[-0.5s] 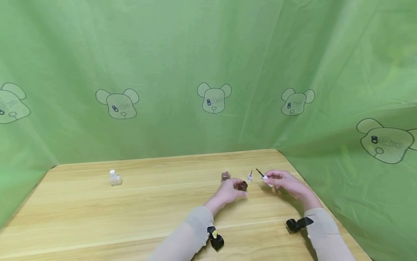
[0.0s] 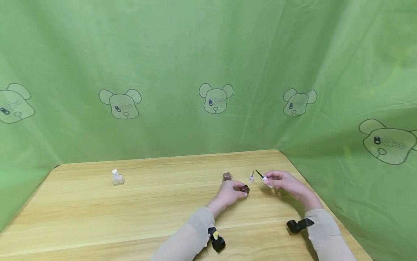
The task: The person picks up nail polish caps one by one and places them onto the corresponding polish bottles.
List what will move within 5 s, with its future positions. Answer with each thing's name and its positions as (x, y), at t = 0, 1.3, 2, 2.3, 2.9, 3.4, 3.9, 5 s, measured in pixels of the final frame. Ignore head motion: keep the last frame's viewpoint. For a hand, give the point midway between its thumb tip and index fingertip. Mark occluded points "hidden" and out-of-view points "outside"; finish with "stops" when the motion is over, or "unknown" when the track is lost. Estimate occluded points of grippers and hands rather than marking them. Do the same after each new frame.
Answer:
dark red nail polish bottle: (245, 190) (227, 192) (227, 194) (227, 194) stops
white cap with dark red brush: (267, 181) (251, 182) (251, 181) (250, 181) (248, 183) (247, 185) (244, 187) (237, 190)
left hand: (256, 189) (239, 193) (239, 195) stops
right hand: (273, 180) (258, 183) (256, 182) (255, 182) (253, 185) (253, 186) (250, 188) (242, 192)

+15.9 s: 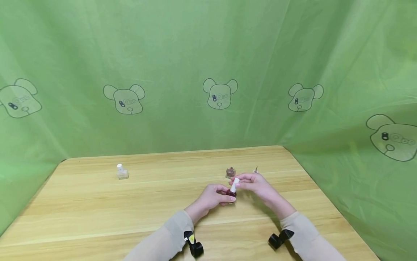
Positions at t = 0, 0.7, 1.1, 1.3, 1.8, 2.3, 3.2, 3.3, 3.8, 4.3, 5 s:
dark red nail polish bottle: (232, 194) (231, 193) (229, 190) (226, 186) (208, 169) (186, 161) (172, 162) (172, 163) (173, 166) stops
white cap with dark red brush: (235, 185) (234, 184) (231, 181) (228, 177) (208, 161) (186, 154) (170, 156) (171, 157) (172, 159) stops
left hand: (243, 196) (243, 195) (242, 191) (239, 187) (221, 171) (200, 161) (185, 162) (186, 163) (186, 166) (187, 167) (181, 155)
right hand: (243, 182) (243, 181) (246, 178) (248, 175) (261, 164) (274, 158) (272, 164) (271, 165) (266, 169) stops

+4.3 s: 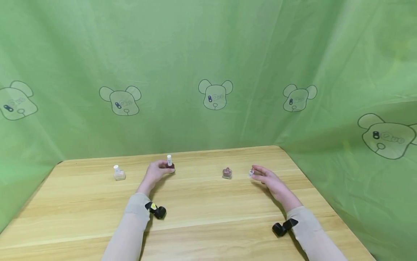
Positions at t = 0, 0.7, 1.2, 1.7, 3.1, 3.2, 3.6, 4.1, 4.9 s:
left hand: (184, 167) (178, 155) (185, 149) (207, 157) (227, 169) (229, 169) (235, 171) (238, 172) (239, 174)

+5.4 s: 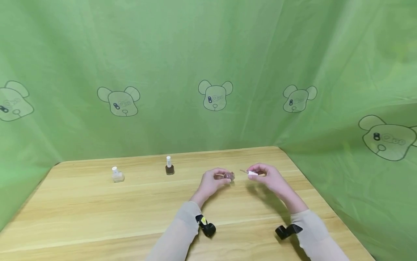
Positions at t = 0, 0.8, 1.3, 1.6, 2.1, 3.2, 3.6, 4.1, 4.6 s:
mauve pink nail polish bottle: (230, 176) (232, 179) (233, 180) (234, 182) (235, 184) (234, 187) stops
white cap with pink brush: (253, 173) (249, 176) (248, 177) (247, 178) (245, 180) (242, 184) stops
left hand: (240, 176) (242, 179) (243, 180) (244, 181) stops
right hand: (258, 174) (255, 175) (254, 177) (253, 178) (251, 181) (248, 184) (251, 178) (252, 180) (254, 180)

